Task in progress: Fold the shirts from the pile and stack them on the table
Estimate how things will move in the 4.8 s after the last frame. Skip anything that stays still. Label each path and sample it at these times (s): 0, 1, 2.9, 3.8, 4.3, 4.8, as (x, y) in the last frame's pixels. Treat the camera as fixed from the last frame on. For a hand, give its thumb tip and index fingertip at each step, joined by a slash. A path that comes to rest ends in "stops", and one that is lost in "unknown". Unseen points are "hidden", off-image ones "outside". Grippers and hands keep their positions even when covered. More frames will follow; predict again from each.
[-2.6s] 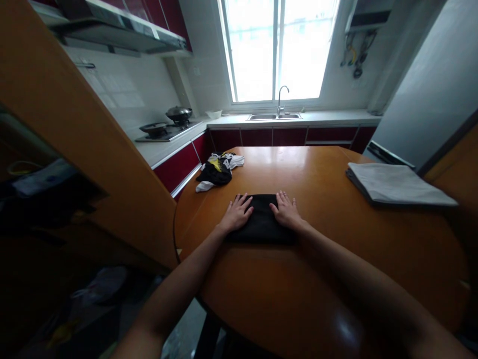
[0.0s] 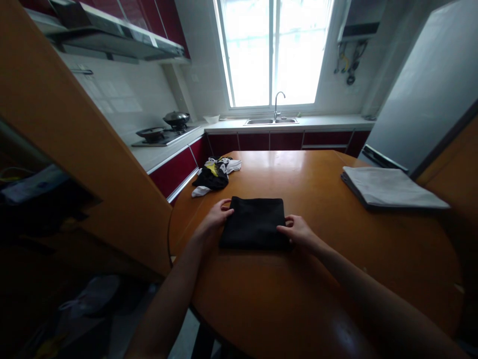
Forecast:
plain black folded shirt: (255, 222) (285, 210) (386, 182) stops
left hand: (235, 210)/(232, 201) (260, 200)/(258, 188) (365, 168)/(364, 163) (372, 175)/(367, 168) (329, 167)/(325, 162) (276, 194)/(274, 189)
right hand: (277, 228)/(280, 223) (311, 217)/(310, 206) (413, 179)/(417, 178) (371, 191)/(374, 183) (419, 189)/(426, 189) (312, 185)/(314, 181)

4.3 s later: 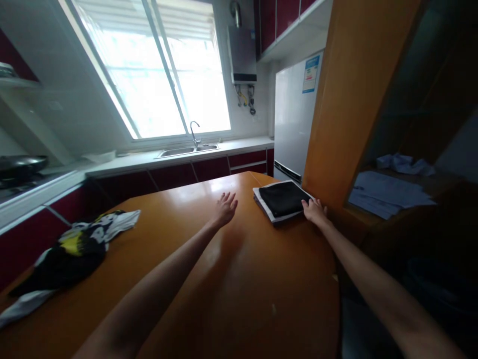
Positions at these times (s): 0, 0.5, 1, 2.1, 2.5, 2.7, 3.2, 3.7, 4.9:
black T-shirt with yellow and white print: (69, 255) (69, 255) (69, 255) (69, 255) (69, 255) (69, 255) (69, 255) (76, 252) (119, 248)
left hand: (237, 200)/(236, 194) (183, 254)/(184, 244) (187, 266)/(185, 253) unknown
right hand: (303, 199)/(309, 196) (219, 230)/(225, 220) (209, 255)/(215, 242) (211, 255)/(216, 242) (211, 255)/(216, 242) (212, 255)/(217, 242) (212, 255)/(217, 242) (211, 255)/(217, 243) (208, 256)/(212, 245)

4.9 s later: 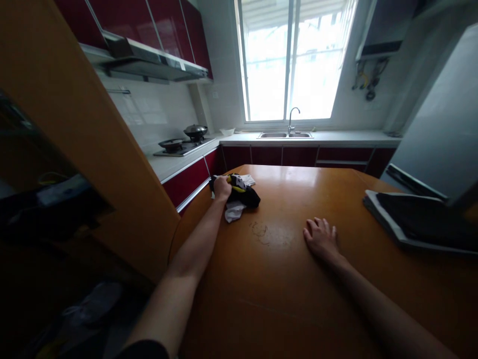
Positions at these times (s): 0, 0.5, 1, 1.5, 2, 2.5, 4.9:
black T-shirt with yellow and white print: (238, 191) (283, 189) (292, 197) (291, 202) (292, 205) (285, 212) (292, 216)
left hand: (229, 182)/(232, 180) (310, 205)/(320, 203) (245, 202)/(245, 198) (258, 196)/(260, 192) (281, 211)/(287, 207) (258, 202)/(264, 201) unknown
right hand: (307, 229)/(308, 222) (333, 217)/(334, 210) (317, 218)/(315, 213) (310, 221)/(310, 225) (305, 227)/(301, 228) (304, 225)/(300, 223) (329, 172)/(329, 170)

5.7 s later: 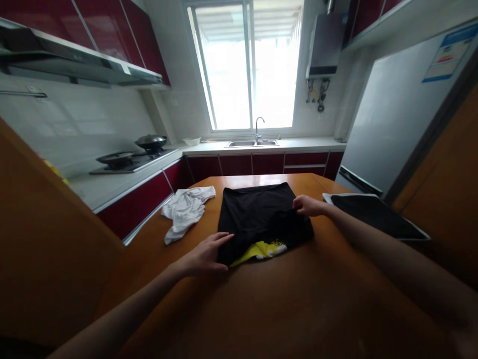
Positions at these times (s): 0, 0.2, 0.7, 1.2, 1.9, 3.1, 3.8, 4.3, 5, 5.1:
black T-shirt with yellow and white print: (261, 219) (261, 219) (269, 247) (269, 246) (271, 248) (271, 274) (271, 278) (269, 258) (266, 250) (265, 245)
left hand: (226, 270)/(234, 238) (226, 261)/(231, 253) (206, 296)/(211, 300) (256, 326)/(260, 315) (170, 289)/(167, 270) (216, 225)/(218, 222) (233, 201)/(230, 200) (232, 190)/(228, 190) (231, 192)/(230, 187) (235, 193)/(235, 187)
right hand: (299, 213)/(294, 212) (316, 224)/(310, 222) (369, 309)/(362, 315) (306, 274)/(308, 274) (375, 266)/(373, 261) (317, 227)/(316, 228) (296, 199)/(297, 198) (297, 183)/(300, 184) (296, 183)/(297, 184) (292, 186)/(292, 187)

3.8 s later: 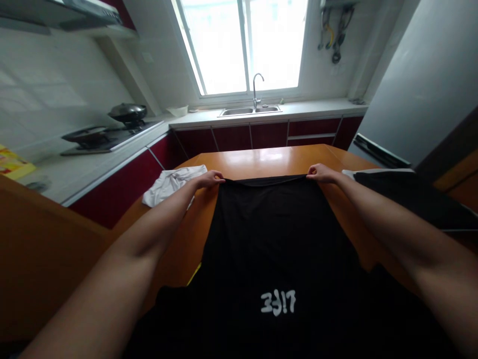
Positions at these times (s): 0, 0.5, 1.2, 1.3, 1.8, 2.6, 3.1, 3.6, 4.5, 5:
black T-shirt with yellow and white print: (276, 271) (275, 256) (271, 246) (270, 242) stops
left hand: (228, 184)/(225, 183) (226, 171)/(220, 170) (225, 172)/(224, 167) (230, 174)/(230, 167) (248, 177)/(243, 169) (270, 191)/(267, 181) (278, 272)/(279, 242) (281, 293)/(282, 261) (207, 248)/(207, 229) (180, 250)/(172, 252)
right hand: (305, 179)/(306, 178) (306, 160)/(310, 161) (305, 159)/(306, 160) (299, 164)/(299, 164) (287, 172)/(290, 166) (273, 185)/(272, 176) (291, 258)/(287, 233) (295, 286)/(289, 255) (283, 271)/(281, 246) (284, 273)/(282, 250)

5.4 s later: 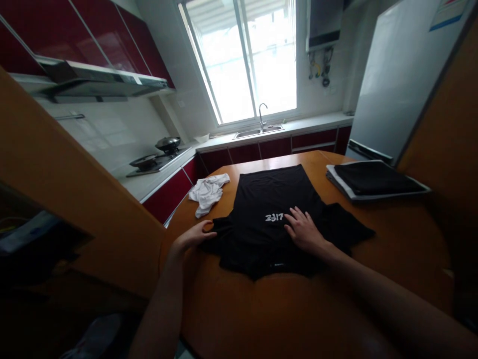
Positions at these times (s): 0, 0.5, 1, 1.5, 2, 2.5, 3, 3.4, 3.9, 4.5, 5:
left hand: (219, 231)/(214, 224) (222, 219)/(221, 213) (222, 218)/(219, 214) (271, 235)/(277, 222) (280, 263)/(285, 233) (277, 274)/(279, 228) (275, 277)/(279, 229) (269, 242)/(273, 221) (220, 213)/(217, 207) (220, 228)/(216, 223) (222, 221)/(216, 221)
right hand: (288, 224)/(286, 215) (308, 210)/(305, 204) (310, 209)/(305, 204) (288, 227)/(278, 219) (283, 241)/(280, 222) (291, 269)/(278, 225) (304, 281)/(279, 228) (285, 247)/(275, 220) (282, 232)/(276, 225) stops

